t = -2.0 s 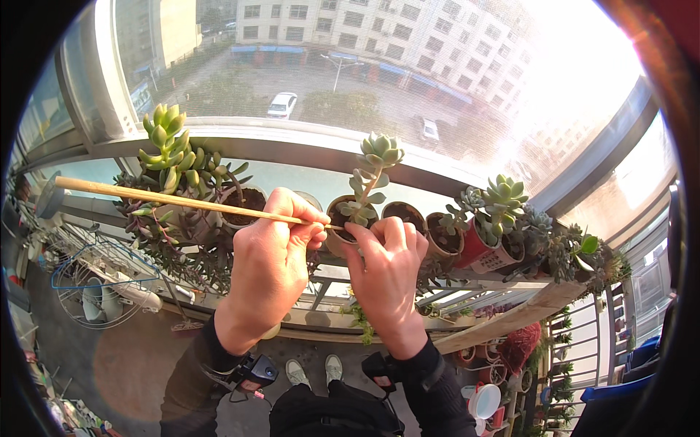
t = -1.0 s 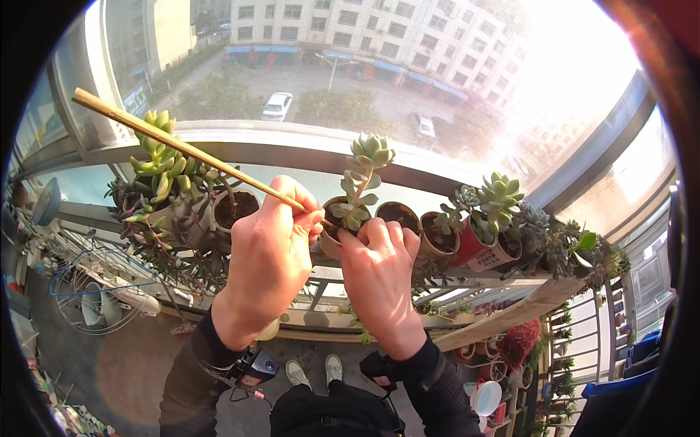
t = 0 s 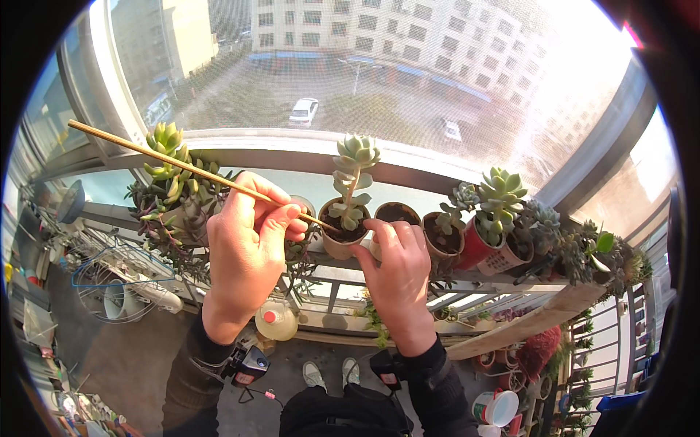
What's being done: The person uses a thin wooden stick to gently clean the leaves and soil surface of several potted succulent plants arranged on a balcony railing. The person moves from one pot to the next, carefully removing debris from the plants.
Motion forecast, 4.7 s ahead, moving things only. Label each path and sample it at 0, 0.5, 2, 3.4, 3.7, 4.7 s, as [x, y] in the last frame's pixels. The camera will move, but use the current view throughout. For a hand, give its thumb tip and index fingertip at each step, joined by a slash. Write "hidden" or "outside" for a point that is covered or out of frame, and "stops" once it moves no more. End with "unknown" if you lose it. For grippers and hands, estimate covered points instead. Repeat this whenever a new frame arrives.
thin wooden stick: [206, 175] [200, 170] [153, 233] hidden [179, 242] hidden
left hand: [289, 200]/[282, 201] [300, 210]/[297, 212] [216, 221]/[203, 219] unknown
right hand: [357, 246]/[367, 227] [355, 249]/[363, 228] [324, 254]/[335, 250] [332, 240]/[332, 220] [331, 238]/[334, 223] [331, 244]/[336, 227]

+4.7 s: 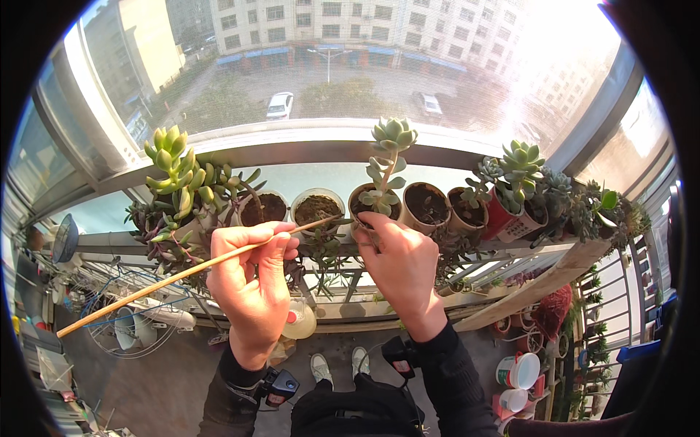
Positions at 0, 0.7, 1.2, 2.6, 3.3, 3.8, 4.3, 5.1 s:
thin wooden stick: hidden [169, 257] [198, 249] [188, 271] [188, 227] [179, 220] [175, 173] [174, 214]
right hand: [361, 233]/[365, 216] [388, 256]/[392, 240] [305, 229]/[309, 183] [309, 222]/[320, 173] stops

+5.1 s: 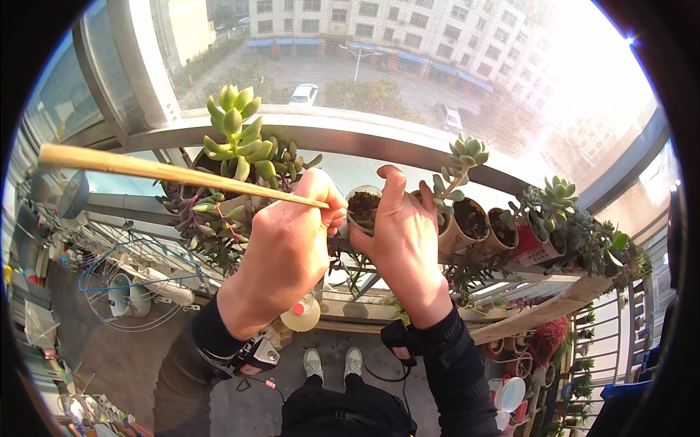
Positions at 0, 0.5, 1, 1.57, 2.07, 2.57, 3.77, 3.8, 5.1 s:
thin wooden stick: [224, 184] [286, 339] [246, 296] [238, 229] [292, 88] [295, 84] [257, 123] [265, 124] [263, 87]
left hand: [331, 205]/[334, 207] [326, 260]/[337, 256] [324, 228]/[321, 228] [340, 199]/[340, 202] [365, 178]/[359, 177] [358, 169]/[356, 168] [336, 183]/[333, 185] [337, 184]/[335, 185] [336, 167]/[336, 168]
right hand: [357, 220]/[383, 172] [358, 223]/[385, 173] [356, 229]/[381, 207] [362, 234]/[387, 177] [364, 232]/[393, 176] [360, 232]/[392, 179] [362, 233]/[391, 179] [362, 233]/[390, 180] [360, 232]/[386, 181]

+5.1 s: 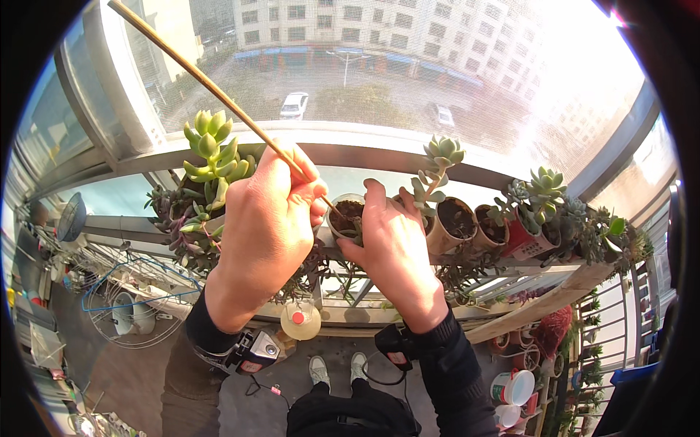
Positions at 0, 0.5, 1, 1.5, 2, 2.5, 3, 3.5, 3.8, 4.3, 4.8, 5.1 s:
thin wooden stick: [235, 109] [255, 112] [240, 128] [285, 103] [394, 108] [374, 97] [352, 86] [318, 90] [293, 98] [232, 143] [228, 134] [227, 132]
left hand: [312, 180]/[311, 181] [321, 183]/[320, 182] [321, 178]/[318, 178] [357, 175]/[357, 173] [382, 171]/[389, 167] [372, 169]/[378, 163] [369, 164]/[371, 161] [351, 157]/[349, 153] [343, 158]/[343, 155] [313, 179]/[311, 176] [304, 187]/[302, 182] [294, 184]/[293, 178]
right hand: [346, 240]/[367, 188] [339, 242]/[367, 174] [393, 269]/[395, 254] [373, 264]/[384, 238] [367, 259]/[368, 238] stops

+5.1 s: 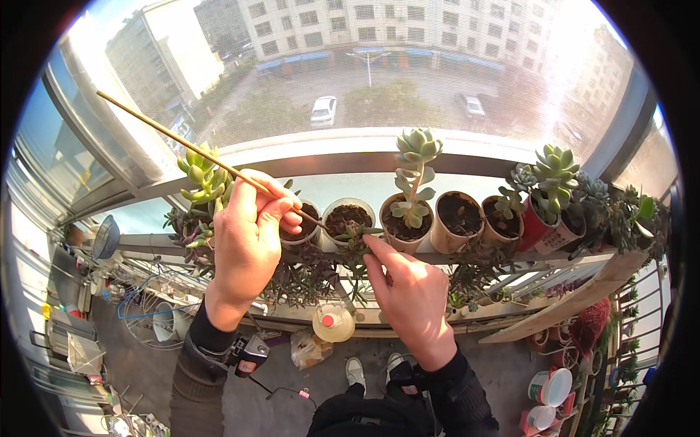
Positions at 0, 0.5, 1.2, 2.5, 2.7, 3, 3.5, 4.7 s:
thin wooden stick: [213, 160] [237, 239] [479, 326] [431, 314] [421, 312] [424, 313] [400, 211] [387, 238]
left hand: [281, 197]/[278, 192] [295, 227]/[269, 220] [492, 244]/[496, 245] [478, 252]/[472, 255] [472, 249]/[467, 253] [474, 248]/[471, 248] [478, 220]/[477, 219] [471, 224]/[467, 223]
right hand: [370, 259]/[368, 238] [425, 272]/[427, 252] [508, 244]/[508, 229] [488, 214]/[496, 223] [492, 214]/[494, 216] [526, 245]/[525, 244] [521, 239]/[518, 237] [536, 295]/[525, 284]

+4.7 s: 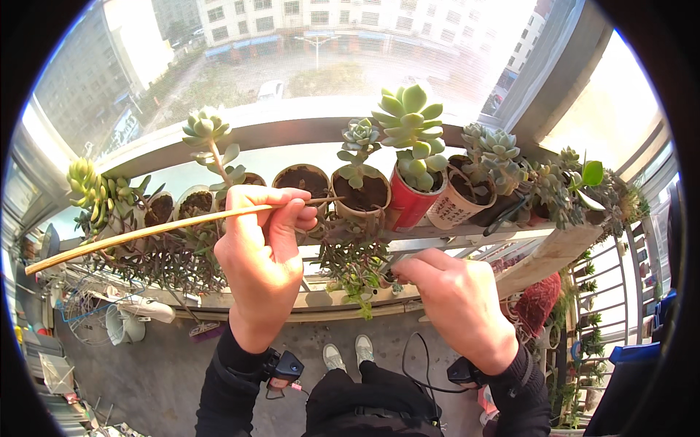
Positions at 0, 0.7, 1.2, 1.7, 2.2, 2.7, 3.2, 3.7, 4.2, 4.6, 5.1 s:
thin wooden stick: [180, 223] [213, 194] [213, 201] [206, 219] [206, 228] [252, 272] [204, 237] [206, 237] [179, 209] [285, 307] [221, 279]
left hand: [292, 198]/[282, 198] [292, 171]/[283, 172] [285, 177]/[275, 179] [296, 186]/[285, 187] [291, 195]/[280, 197] [321, 198]/[320, 200] [288, 199]/[276, 201] [286, 203]/[273, 206] [285, 196]/[274, 197] [319, 208]/[328, 209] [321, 209]/[324, 211]
right hand: [419, 280]/[400, 267] [386, 197]/[381, 181] [389, 198]/[382, 193] [390, 195]/[386, 195] [400, 209]/[398, 209] [374, 232]/[376, 222] [375, 233]/[380, 231] [374, 214]/[380, 208] [375, 221]/[380, 207] [361, 217]/[368, 206] [356, 215]/[364, 210]

